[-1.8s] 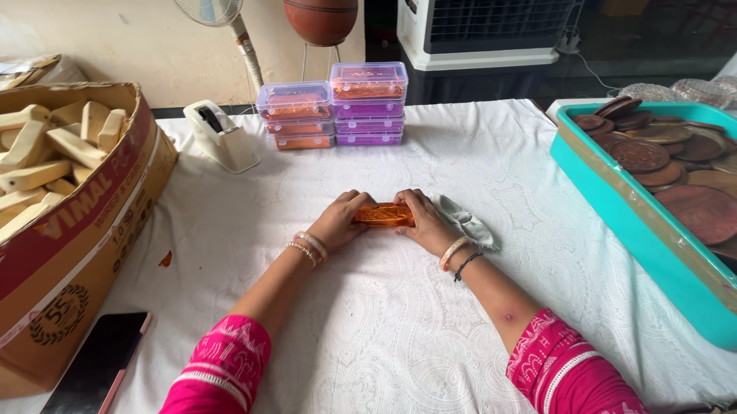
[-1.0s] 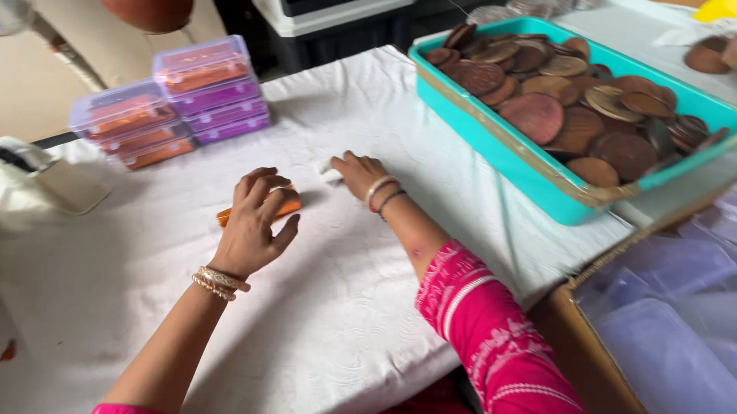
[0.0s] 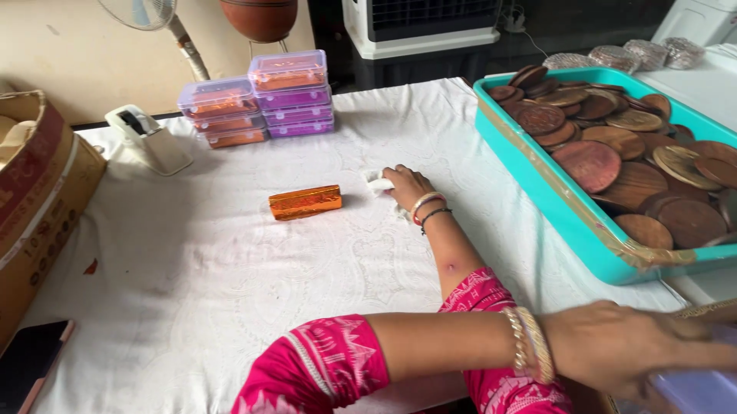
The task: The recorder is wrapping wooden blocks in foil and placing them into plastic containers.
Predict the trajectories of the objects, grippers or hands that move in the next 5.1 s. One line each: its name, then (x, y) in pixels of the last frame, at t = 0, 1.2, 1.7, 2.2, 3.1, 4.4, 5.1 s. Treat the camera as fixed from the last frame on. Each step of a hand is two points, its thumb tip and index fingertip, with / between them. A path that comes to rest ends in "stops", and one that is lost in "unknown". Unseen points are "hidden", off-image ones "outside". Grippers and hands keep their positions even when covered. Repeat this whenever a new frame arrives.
white cloth: (385, 189) (323, 215) (313, 221) (306, 261) (287, 248) (288, 235) (288, 234)
clear lilac plastic container with hinged lid: (697, 380) (321, 230) (314, 190) (320, 205) (310, 191) (307, 253) (314, 244)
left hand: outside/(734, 368) (282, 237)/(286, 234) (293, 222)/(259, 172) (302, 221)/(282, 188) (222, 200)/(243, 197) (239, 193)/(255, 204) (246, 193)/(255, 193)
right hand: (388, 189)/(384, 178) (334, 200)/(347, 209) (355, 169)/(365, 165) (362, 178)/(339, 172) (376, 172)/(337, 171) (318, 266)/(316, 259) (387, 219)/(382, 207)

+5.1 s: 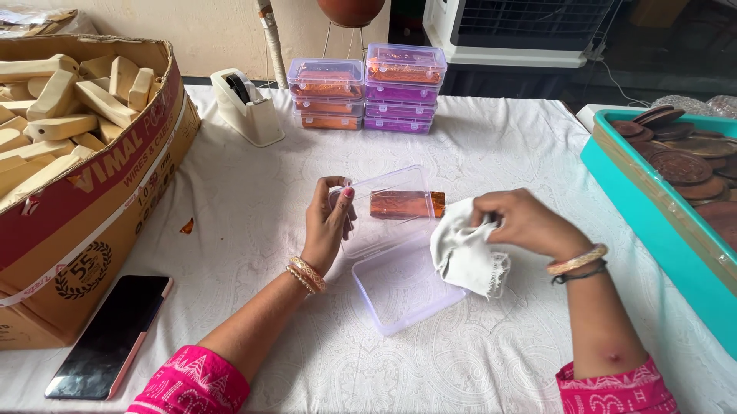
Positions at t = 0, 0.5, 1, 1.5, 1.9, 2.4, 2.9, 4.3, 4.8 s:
orange foil-wrapped block: (407, 205) (407, 205) (407, 205) (411, 211) (412, 211) (415, 210) (413, 213) (428, 196) (434, 231)
white cloth: (468, 251) (525, 266) stops
clear lilac plastic container with hinged lid: (402, 250) (437, 252) (483, 246) (487, 245) (483, 245) (484, 246) (486, 231) (431, 218) (424, 211)
left hand: (347, 187)/(350, 188) (403, 222)/(404, 212) (386, 237)/(397, 198) (391, 228)/(395, 209) (390, 221)/(400, 219) (393, 228)/(393, 227) (391, 225)/(407, 204) (411, 207)/(403, 188) (417, 242)/(415, 224)
right hand: (483, 240)/(480, 226) (478, 197)/(470, 183) (507, 188)/(509, 188) (506, 189)/(509, 190) (505, 188)/(506, 189) (505, 187)/(505, 189) (525, 175)/(532, 169) (468, 167)/(471, 161) (463, 189)/(468, 184)

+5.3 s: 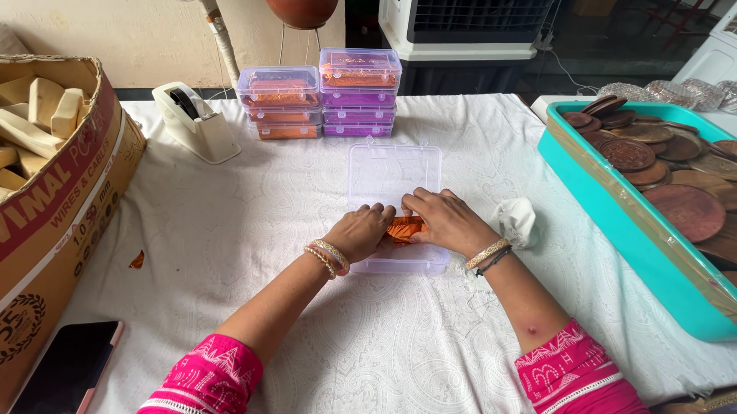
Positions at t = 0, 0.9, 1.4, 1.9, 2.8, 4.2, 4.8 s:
left hand: (388, 242)/(385, 221) (377, 238)/(378, 204) (372, 240)/(376, 204) (374, 244)/(373, 201) (359, 210)/(352, 198) (392, 250)/(393, 229) (387, 235)/(391, 212)
right hand: (411, 243)/(409, 215) (412, 243)/(409, 217) (412, 247)/(405, 213) (411, 245)/(407, 209) (437, 196)/(439, 190) (430, 253)/(432, 229) (425, 239)/(429, 214)

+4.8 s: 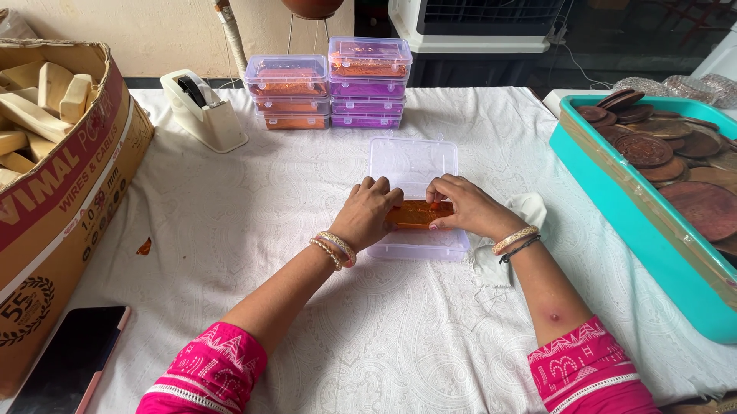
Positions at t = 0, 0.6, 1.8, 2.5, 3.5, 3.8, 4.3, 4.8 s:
orange foil-wrapped block: (416, 215) (415, 217) (413, 224) (412, 227) (422, 234) (423, 228) (419, 227) (413, 230)
left hand: (392, 226)/(397, 204) (397, 234)/(402, 203) (400, 246)/(404, 206) (398, 246)/(396, 216) (405, 245)/(408, 239) (406, 250)/(406, 244) (406, 247)/(403, 236) (405, 224)/(399, 216)
right hand: (431, 230)/(435, 206) (437, 215)/(442, 199) (425, 246)/(427, 217) (420, 244)/(421, 217) (420, 228)/(416, 216) (416, 245)/(411, 220) (413, 239)/(412, 215) (426, 226)/(420, 216)

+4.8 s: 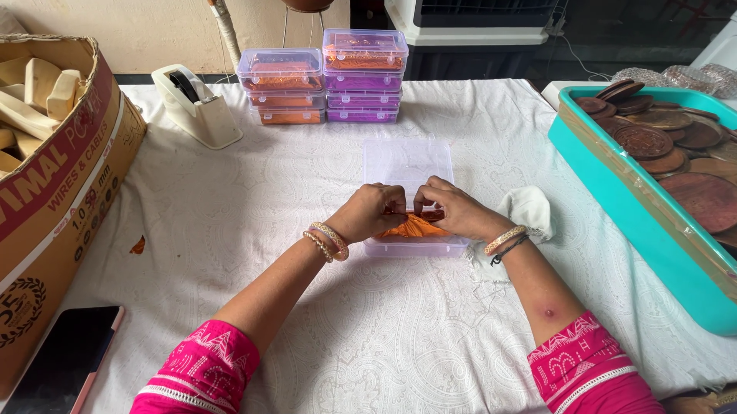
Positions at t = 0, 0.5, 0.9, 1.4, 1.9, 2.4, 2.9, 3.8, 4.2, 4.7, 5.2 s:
orange foil-wrapped block: (412, 227) (413, 226) (411, 225) (409, 228) (410, 230) (411, 226) (411, 227) (414, 230) (414, 233) (413, 243) (413, 243)
left hand: (404, 220)/(398, 212) (402, 218)/(397, 211) (401, 214)/(396, 209) (396, 217)/(402, 199) (397, 228)/(397, 212) (396, 238)/(404, 218) (394, 243)/(415, 218) (387, 240)/(402, 241) (402, 238)/(403, 241) (400, 221)/(403, 213) (397, 223)/(400, 214)
right hand: (425, 222)/(420, 212) (432, 217)/(430, 215) (427, 220)/(434, 214) (426, 225)/(420, 208) (427, 240)/(421, 217) (432, 239)/(425, 216) (430, 242)/(421, 214) (434, 246)/(425, 220) (444, 239)/(427, 229) (439, 228)/(433, 217) (445, 204)/(442, 200)

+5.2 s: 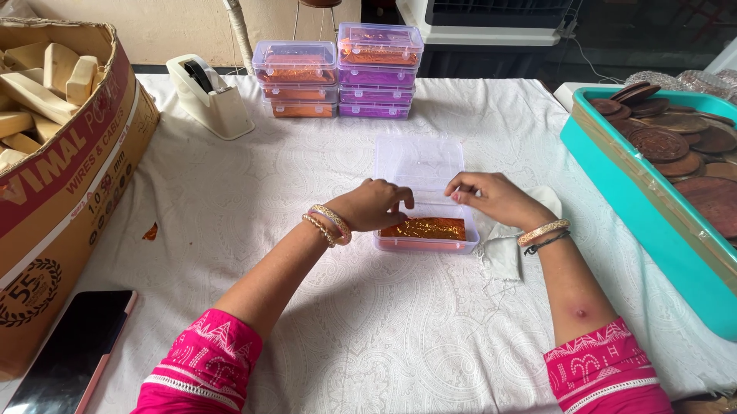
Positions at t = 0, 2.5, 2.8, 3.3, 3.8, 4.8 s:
white cloth: (507, 239) hidden (397, 249) (368, 276) (363, 248) (367, 269)
pale wooden block: hidden (82, 152) (343, 236) hidden hidden (318, 217)
left hand: (404, 219)/(408, 210) (45, 71)/(28, 66) (336, 189)/(336, 179) (356, 201)/(351, 192) (356, 210)/(364, 211) (269, 164)/(262, 156)

